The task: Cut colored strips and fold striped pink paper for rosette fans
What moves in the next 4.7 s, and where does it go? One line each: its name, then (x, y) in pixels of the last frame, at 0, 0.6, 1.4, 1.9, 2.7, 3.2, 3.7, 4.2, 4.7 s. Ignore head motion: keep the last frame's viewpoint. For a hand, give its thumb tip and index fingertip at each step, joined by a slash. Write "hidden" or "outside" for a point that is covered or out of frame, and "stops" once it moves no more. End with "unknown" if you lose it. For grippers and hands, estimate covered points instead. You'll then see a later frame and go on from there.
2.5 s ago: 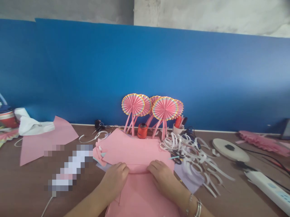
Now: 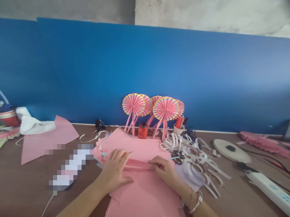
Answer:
pleated pink paper with striped edges: (135, 165) (136, 164) (148, 170) (146, 170) (145, 160) (147, 160) (145, 162) (118, 141) (114, 142)
left hand: (132, 178)/(132, 154) (125, 162)/(130, 164) (147, 180)/(145, 181) (143, 176)/(141, 178) (132, 161)/(133, 159) (135, 164)/(134, 157) (133, 164)/(130, 164) (112, 148)/(114, 146) (108, 152)/(113, 149)
right hand: (154, 167)/(148, 164) (152, 169)/(147, 156) (144, 167)/(147, 178) (157, 157)/(154, 157) (162, 153)/(157, 152) (163, 152)/(158, 151) (160, 155)/(156, 154) (156, 163)/(153, 161) (158, 163)/(155, 167)

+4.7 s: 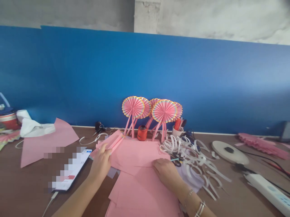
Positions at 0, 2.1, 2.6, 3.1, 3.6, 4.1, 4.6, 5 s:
white adhesive tape strip: hidden hidden hidden hidden hidden hidden (189, 145) (163, 141)
left hand: (107, 155)/(113, 151) (139, 199)/(140, 189) (136, 191)/(142, 174) (136, 190)/(142, 174) (135, 190)/(142, 174) (135, 191)/(141, 174) (135, 187)/(141, 174) (143, 193)/(153, 186)
right hand: (157, 165)/(155, 169) (172, 154)/(168, 149) (181, 154)/(177, 154) (191, 157)/(183, 150) (192, 159)/(187, 156) (187, 148)/(184, 146) (190, 148)/(187, 146) (164, 148)/(164, 151)

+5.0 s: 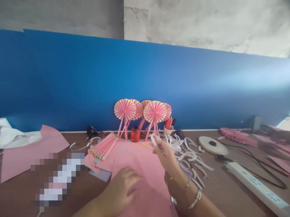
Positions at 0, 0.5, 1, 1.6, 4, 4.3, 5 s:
white adhesive tape strip: (154, 140) (148, 133) (151, 132) (150, 134) (129, 145) (123, 148) (130, 141)
left hand: (136, 192)/(146, 184) (154, 213)/(156, 216) (149, 141)/(151, 146) (144, 151)/(149, 140) (107, 149)/(108, 150) (103, 138)/(104, 139) (121, 134)/(122, 139)
right hand: (155, 147)/(155, 149) (150, 139)/(151, 141) (156, 139)/(154, 139) (147, 143)/(148, 145) (160, 142)/(160, 148) (178, 142)/(175, 142) (135, 161)/(133, 140)

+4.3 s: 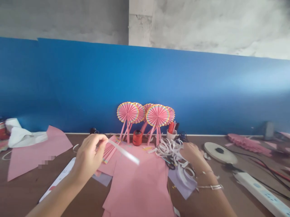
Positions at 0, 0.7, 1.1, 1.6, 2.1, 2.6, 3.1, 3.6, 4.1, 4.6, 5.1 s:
white adhesive tape strip: (124, 152) (131, 145) (134, 151) (135, 160) (134, 163) stops
left hand: (103, 141)/(105, 142) (122, 137)/(122, 143) (115, 145)/(115, 148) (115, 158)/(115, 161) (115, 160)/(114, 157) (115, 161)/(115, 159) stops
right hand: (181, 147)/(178, 147) (135, 166)/(134, 144) (150, 155)/(150, 158) (155, 159)/(149, 151) (154, 162)/(151, 155) stops

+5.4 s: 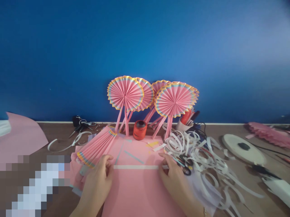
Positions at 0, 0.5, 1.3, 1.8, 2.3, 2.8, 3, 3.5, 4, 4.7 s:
white adhesive tape strip: (136, 167) (136, 167) (137, 167) (140, 167) (142, 170) (141, 168) (140, 166) (144, 174) (137, 169) (137, 162)
flat pink paper sheet: (137, 194) (137, 194) (137, 194) (140, 200) (141, 204) (140, 202) (141, 199) (138, 208) (142, 208) (140, 193)
left hand: (109, 166)/(111, 161) (110, 166)/(113, 161) (106, 168)/(113, 161) (113, 169)/(117, 165) (118, 169)/(118, 171) (117, 167)/(117, 159) (114, 165)/(116, 158) (141, 178)/(138, 186) (112, 175)/(110, 182) (110, 168)/(109, 162)
right hand: (164, 168)/(159, 156) (163, 168)/(158, 155) (168, 168)/(163, 153) (171, 166)/(163, 158) (158, 172)/(154, 163) (167, 172)/(168, 174) (167, 166)/(167, 169) (159, 175)/(156, 178) (167, 167)/(165, 171) (167, 162)/(165, 161)

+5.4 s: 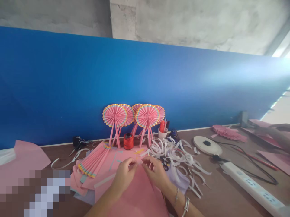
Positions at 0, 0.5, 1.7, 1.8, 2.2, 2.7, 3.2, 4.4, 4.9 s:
white adhesive tape strip: (115, 175) (113, 179) (111, 179) (112, 180) (112, 184) stops
right hand: (144, 164)/(141, 162) (142, 167)/(139, 170) (148, 158)/(147, 163) (147, 157)/(147, 162) (143, 162)/(142, 161) (142, 164)/(138, 163) (145, 162)/(142, 154) (142, 165)/(138, 166) (142, 166)/(138, 169)

